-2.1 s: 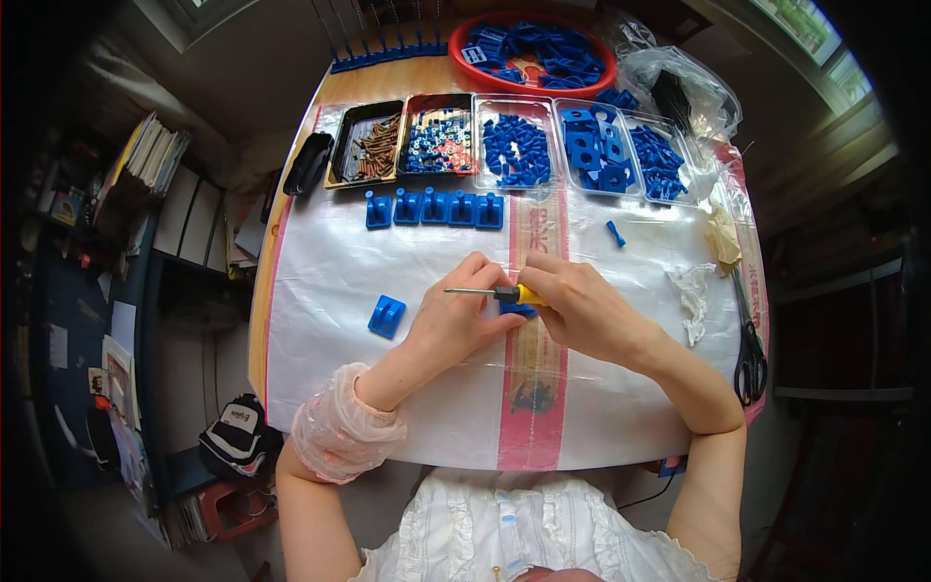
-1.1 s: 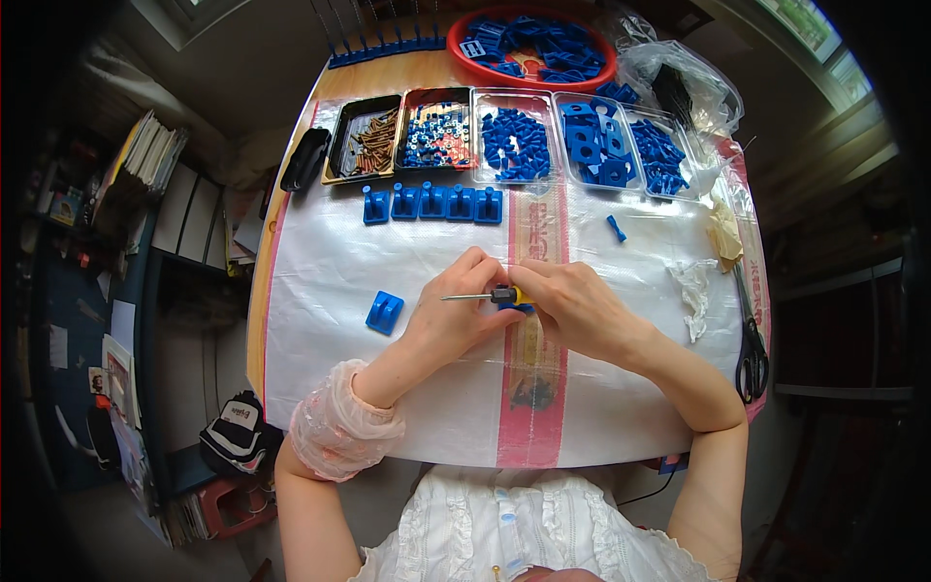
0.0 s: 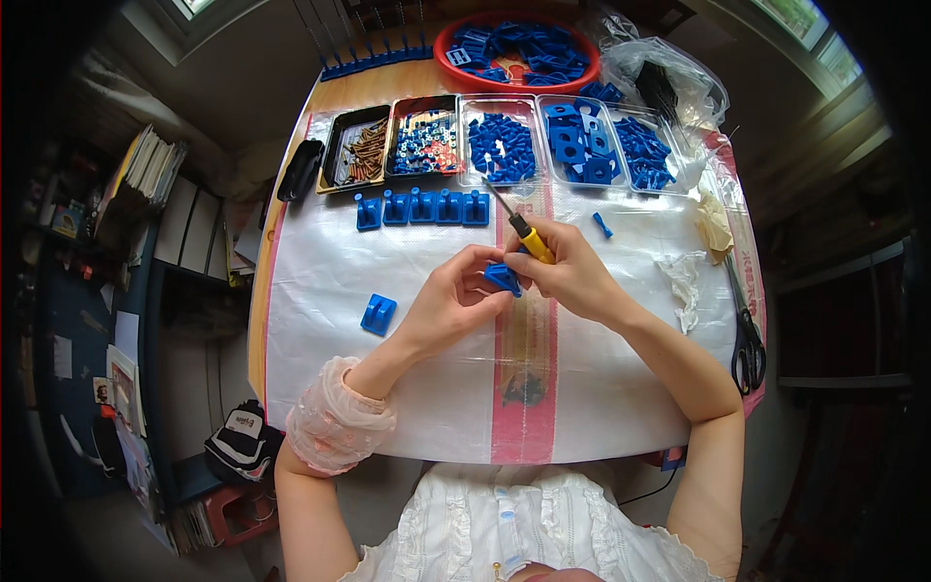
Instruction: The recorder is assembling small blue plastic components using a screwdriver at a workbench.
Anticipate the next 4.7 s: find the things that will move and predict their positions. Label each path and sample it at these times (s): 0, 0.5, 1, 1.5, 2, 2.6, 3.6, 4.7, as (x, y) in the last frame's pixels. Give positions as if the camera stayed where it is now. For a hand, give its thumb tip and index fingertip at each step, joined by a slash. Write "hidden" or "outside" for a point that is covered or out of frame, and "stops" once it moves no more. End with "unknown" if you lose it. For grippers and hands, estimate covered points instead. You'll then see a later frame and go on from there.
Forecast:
yellow-handled screwdriver: (525, 233) (532, 227) (520, 262) (528, 263) (523, 262) (522, 269) (523, 256) (511, 267)
blue plastic base with peg: (503, 278) (495, 258) (495, 259) (498, 260) (498, 260) (499, 262) (495, 263) (504, 283)
left hand: (509, 298)/(507, 262) (490, 265)/(501, 243) (486, 261)/(503, 248) (489, 263)/(505, 244) (487, 260)/(504, 247) (489, 265)/(505, 249) (487, 263)/(503, 251) (499, 290)/(507, 270)
right hand: (509, 260)/(513, 255) (506, 253)/(509, 249) (506, 269)/(514, 253) (511, 269)/(514, 254) (517, 268)/(518, 256) (513, 272)/(516, 246) (513, 265)/(516, 256) (524, 282)/(515, 262)

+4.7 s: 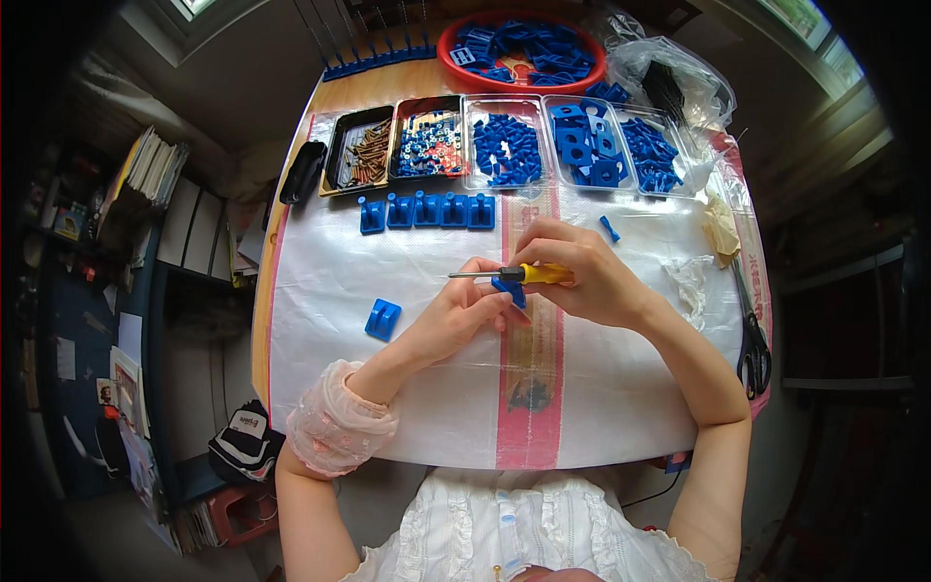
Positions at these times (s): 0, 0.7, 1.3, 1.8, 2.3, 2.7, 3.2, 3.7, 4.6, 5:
yellow-handled screwdriver: (518, 274) (637, 209) (648, 287) (615, 264) stops
blue plastic base with peg: (511, 288) (499, 271) (497, 266) (501, 266) (506, 270) (503, 273) (538, 314) (532, 329) (530, 324) (535, 332)
brass screw: hidden (546, 282) (546, 282) (536, 273) (527, 267) (520, 275) (552, 316) (546, 331) (544, 326) hidden
left hand: (505, 295)/(513, 275) (495, 278)/(506, 266) (492, 271)/(501, 259) (490, 266)/(504, 254) (498, 276)/(507, 259) (507, 286)/(503, 262) (525, 310)/(531, 293) (521, 332)/(531, 318) (522, 325)/(531, 312) (525, 337)/(535, 311)
right hand: (531, 288)/(522, 267) (637, 219)/(643, 208) (637, 271)/(650, 253) (547, 277)/(545, 264) (537, 276)/(535, 263) (526, 296)/(532, 290) (563, 333)/(568, 326) (559, 353)/(568, 348) (550, 343)/(564, 341) (545, 346)/(558, 334)

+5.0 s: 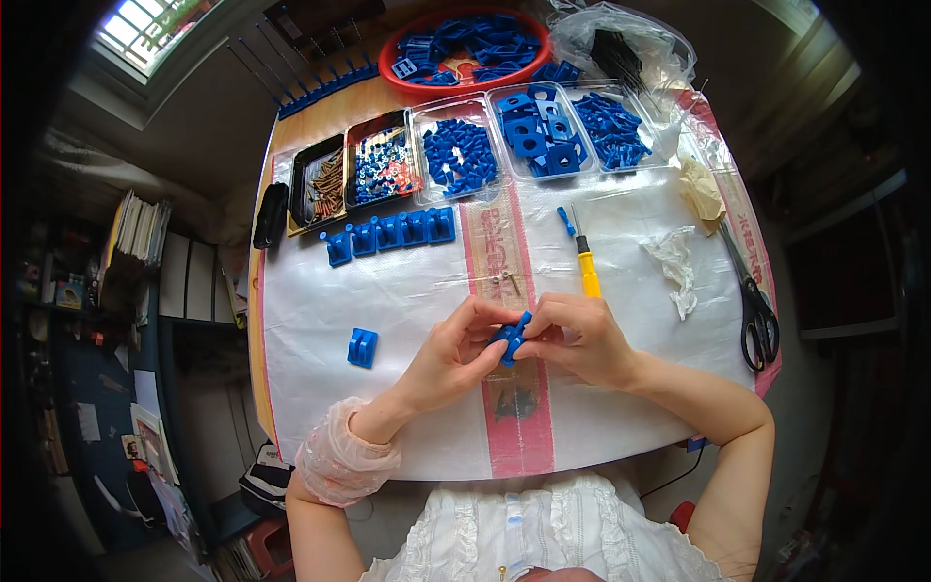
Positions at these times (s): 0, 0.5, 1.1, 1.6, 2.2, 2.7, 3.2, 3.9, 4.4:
left hand: (501, 345)/(508, 317) (499, 359)/(503, 299) (498, 341)/(497, 296) (470, 306)/(474, 298) (486, 284)/(490, 277) (484, 289)/(488, 281) (496, 336)/(505, 327) (506, 359)/(508, 327) (508, 349)/(504, 322)
right hand: (523, 352)/(534, 338) (521, 363)/(512, 313) (524, 357)/(527, 326) (524, 368)/(528, 339) (524, 364)/(530, 338) (523, 361)/(529, 336) (521, 364)/(523, 334) (527, 355)/(524, 324) (527, 348)/(521, 314)

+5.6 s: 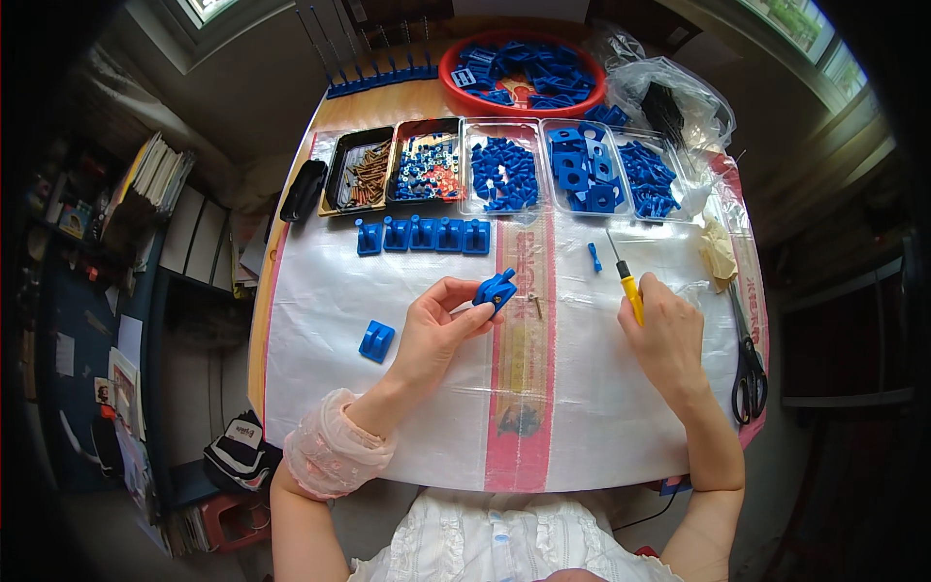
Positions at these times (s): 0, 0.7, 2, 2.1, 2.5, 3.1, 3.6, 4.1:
yellow-handled screwdriver: (628, 282) (558, 326) (551, 337) (551, 337) (552, 337) (546, 336) (541, 329) (541, 324)
blue plastic base with peg: (495, 291) (487, 285) (487, 290) (487, 290) (487, 289) (483, 286) (478, 281) (475, 280)
left hand: (489, 307)/(486, 289) (484, 301)/(479, 284) (487, 306)/(477, 290) (488, 306)/(478, 290) (487, 307)/(479, 289) (484, 304)/(474, 286) (479, 299)/(467, 280) (477, 297)/(467, 281)
right hand: (627, 302)/(643, 300) (568, 343)/(581, 328) (564, 355)/(572, 347) (563, 355)/(569, 342) (554, 353)/(567, 326) (555, 354)/(571, 350) (556, 353)/(567, 330) (561, 349)/(572, 329)

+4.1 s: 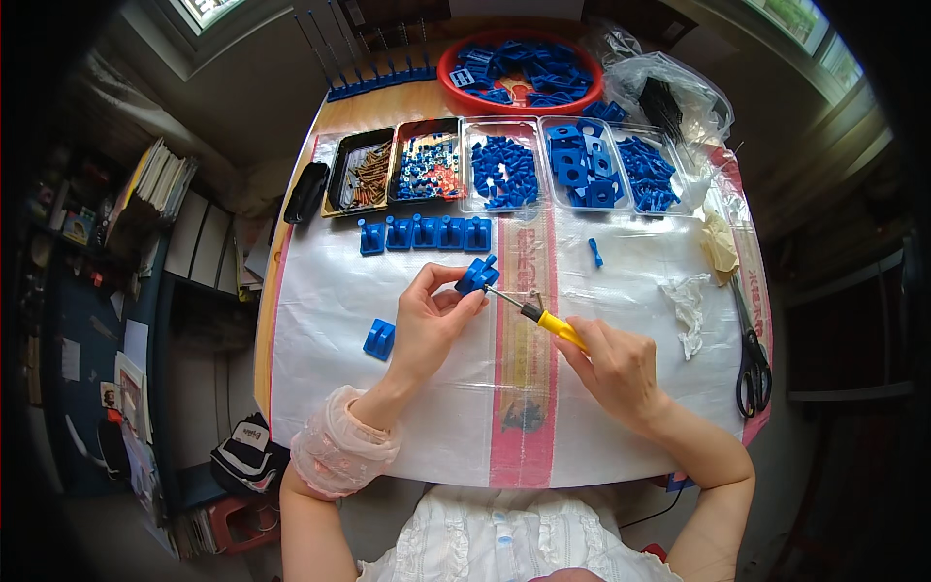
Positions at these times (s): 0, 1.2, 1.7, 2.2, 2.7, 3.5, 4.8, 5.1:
right hand: (564, 343)/(574, 323) (562, 339)/(566, 304) (558, 344)/(568, 331) (560, 345)/(568, 319) (560, 340)/(571, 318) (562, 344)/(568, 321) (554, 352)/(574, 332) (556, 346)/(576, 338)

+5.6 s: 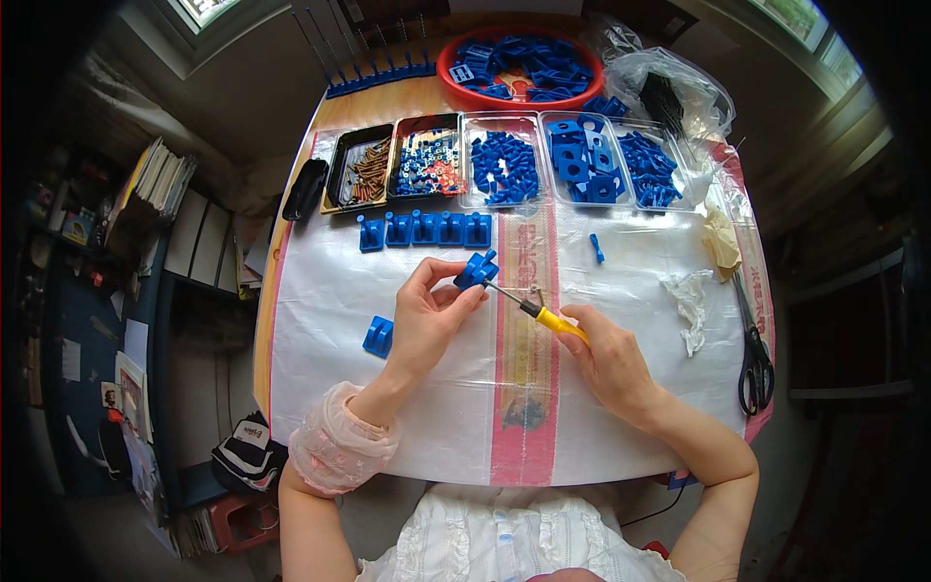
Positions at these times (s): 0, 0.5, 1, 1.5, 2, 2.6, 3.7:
right hand: (562, 337)/(567, 312) (562, 341)/(576, 321) (563, 338)/(570, 318) (561, 341)/(576, 331) (565, 333)/(571, 304) (561, 339)/(574, 321) (564, 341)/(570, 314)

